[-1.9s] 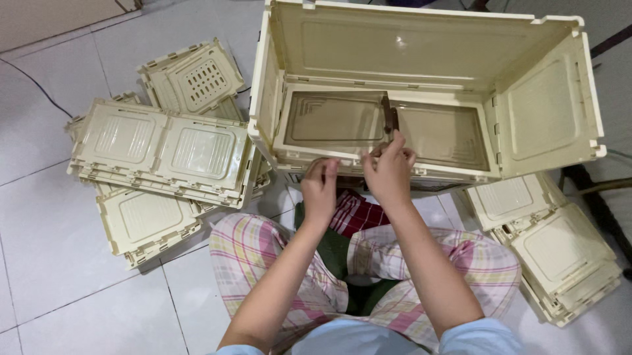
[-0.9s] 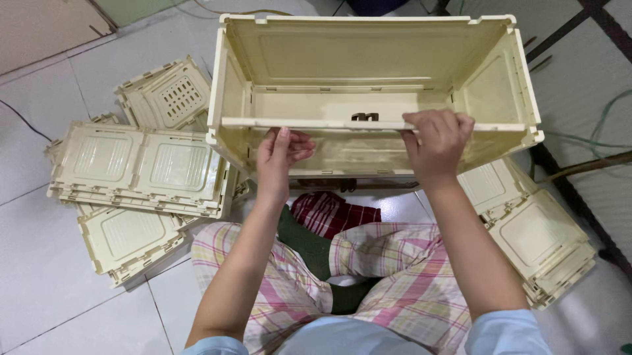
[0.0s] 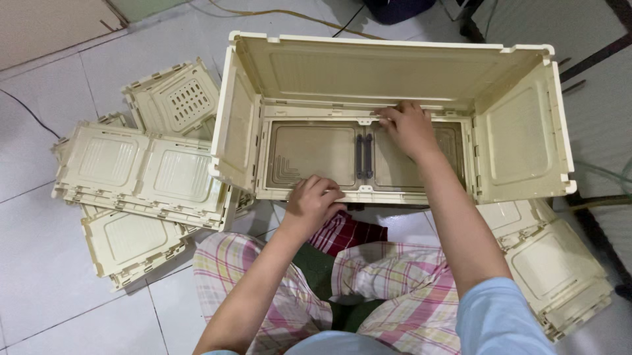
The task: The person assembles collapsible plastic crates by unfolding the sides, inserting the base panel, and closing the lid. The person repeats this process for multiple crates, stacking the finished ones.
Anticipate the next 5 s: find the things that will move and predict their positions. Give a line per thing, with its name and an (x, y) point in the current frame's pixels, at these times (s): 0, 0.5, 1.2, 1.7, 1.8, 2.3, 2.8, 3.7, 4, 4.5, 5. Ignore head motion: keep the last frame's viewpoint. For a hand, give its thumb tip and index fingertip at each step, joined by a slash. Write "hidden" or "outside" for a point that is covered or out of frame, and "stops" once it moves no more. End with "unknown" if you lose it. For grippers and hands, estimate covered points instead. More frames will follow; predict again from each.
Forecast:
cream collapsible crate with brown doors: (375, 130) (370, 129) (378, 133) (372, 147) (372, 148) (362, 153) (361, 147) (359, 151) stops
left hand: (341, 207)/(339, 198) (338, 202)/(336, 191) (332, 206)/(336, 202) (321, 218)/(324, 217) (329, 218)/(328, 218) (450, 173)/(442, 168) (539, 99)/(531, 96) (452, 108)/(454, 97) (375, 86)/(366, 78) (364, 94)/(362, 85) (217, 90)/(211, 51)
right hand: (382, 122)/(379, 115) (379, 193)/(383, 190) (389, 207)/(394, 208) (380, 233)/(384, 230) (383, 240)/(385, 226) (492, 204)/(504, 159) (534, 129)/(548, 98) (539, 128)/(561, 93) (500, 144)/(511, 109) (393, 116)/(401, 103) (381, 105)/(391, 99)

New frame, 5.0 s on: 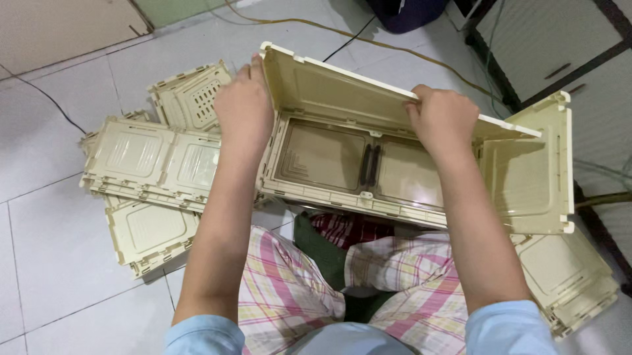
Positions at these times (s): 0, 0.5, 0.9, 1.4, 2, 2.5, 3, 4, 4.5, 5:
cream collapsible crate with brown doors: (380, 153) (374, 149) (373, 156) (378, 159) (380, 166) (380, 158) (376, 156) (373, 154) (372, 159) (374, 159)
left hand: (253, 86)/(251, 49) (249, 100)/(248, 62) (251, 100)/(250, 61) (263, 96)/(260, 60) (286, 134)/(281, 132) (290, 135)/(276, 120) (283, 124)/(271, 127) (279, 153)/(267, 135) (296, 166)/(280, 150) (298, 168)/(279, 152)
right hand: (406, 105)/(416, 99) (324, 82)/(326, 74) (331, 82)/(327, 81) (327, 115)/(314, 112) (328, 174)/(315, 150) (324, 187)/(325, 146) (414, 124)/(424, 118) (421, 196)/(419, 197) (414, 202)/(410, 198) (428, 195)/(424, 193)

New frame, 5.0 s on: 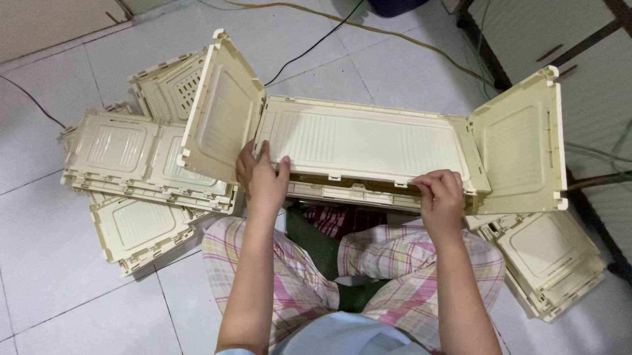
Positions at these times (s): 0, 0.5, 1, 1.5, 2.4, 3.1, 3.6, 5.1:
left hand: (286, 160)/(265, 143) (265, 183)/(268, 188) (252, 172)/(247, 148) (284, 178)/(290, 156) (279, 183)/(258, 164) (327, 179)/(349, 156) (330, 186)/(344, 164) (417, 173)/(397, 140)
right hand: (421, 184)/(416, 182) (404, 198)/(401, 194) (350, 182)/(356, 157) (309, 192)/(298, 180) (315, 187)/(298, 158) (359, 195)/(362, 168) (459, 209)/(458, 205) (445, 205)/(442, 173)

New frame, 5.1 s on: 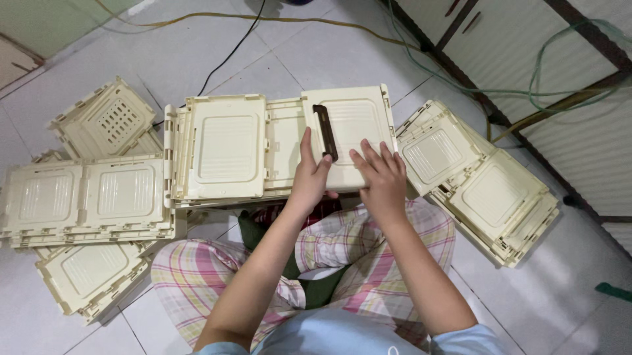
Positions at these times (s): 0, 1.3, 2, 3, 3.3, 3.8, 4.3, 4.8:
left hand: (328, 159)/(305, 130) (298, 149)/(310, 140) (310, 128)/(302, 106) (350, 168)/(348, 140) (346, 157)/(341, 126) (177, 158)/(169, 140) (175, 173)/(182, 172) (170, 176)/(184, 173)
right hand: (367, 183)/(352, 153) (465, 125)/(414, 105) (390, 166)/(387, 145) (387, 156)/(379, 150) (408, 140)/(404, 131) (282, 181)/(278, 157) (272, 195)/(263, 168) (274, 191)/(267, 164)

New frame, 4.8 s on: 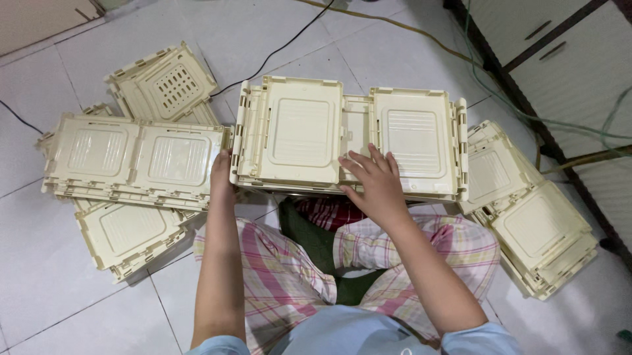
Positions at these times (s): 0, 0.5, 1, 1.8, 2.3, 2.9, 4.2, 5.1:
cream collapsible crate with brown doors: (352, 139) (349, 136) (352, 133) (399, 110) (549, 180) (593, 226) (534, 202) (539, 194)
left hand: (225, 150)/(236, 149) (240, 139)/(229, 133) (251, 140)/(245, 129) (284, 119)/(263, 87) (445, 149)/(429, 108) (510, 172)/(499, 135) (479, 190)/(454, 163) (491, 177)/(468, 163)
right hand: (341, 186)/(341, 157) (457, 153)/(465, 142) (454, 160)/(456, 146) (523, 160)/(527, 142) outside outside (566, 288)/(588, 291) (573, 274)/(606, 293)

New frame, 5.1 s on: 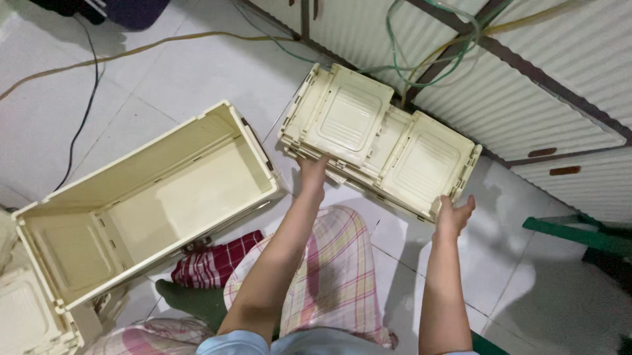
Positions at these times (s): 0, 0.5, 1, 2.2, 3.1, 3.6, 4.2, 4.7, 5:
cream collapsible crate with brown doors: (381, 141) (365, 141) stops
cream collapsible crate with brown doors: (153, 202) (153, 202) (142, 203) (153, 199) (155, 214) (148, 221) (161, 209) (176, 193) (175, 190)
left hand: (329, 153)/(310, 147) (280, 175)/(275, 151) (253, 194)/(247, 189) (264, 194)/(265, 188) (242, 172)/(243, 170) (231, 181)/(229, 163) (131, 273)/(115, 267) (39, 281)/(22, 271) (40, 278)/(24, 263)
right hand: (442, 196)/(475, 195) (316, 166)/(321, 143) (253, 187)/(254, 173) (257, 194)/(261, 182) (272, 190)/(268, 183) (264, 197)/(255, 182) (167, 260)/(149, 240) (105, 292)/(92, 279) (54, 316)/(54, 310)

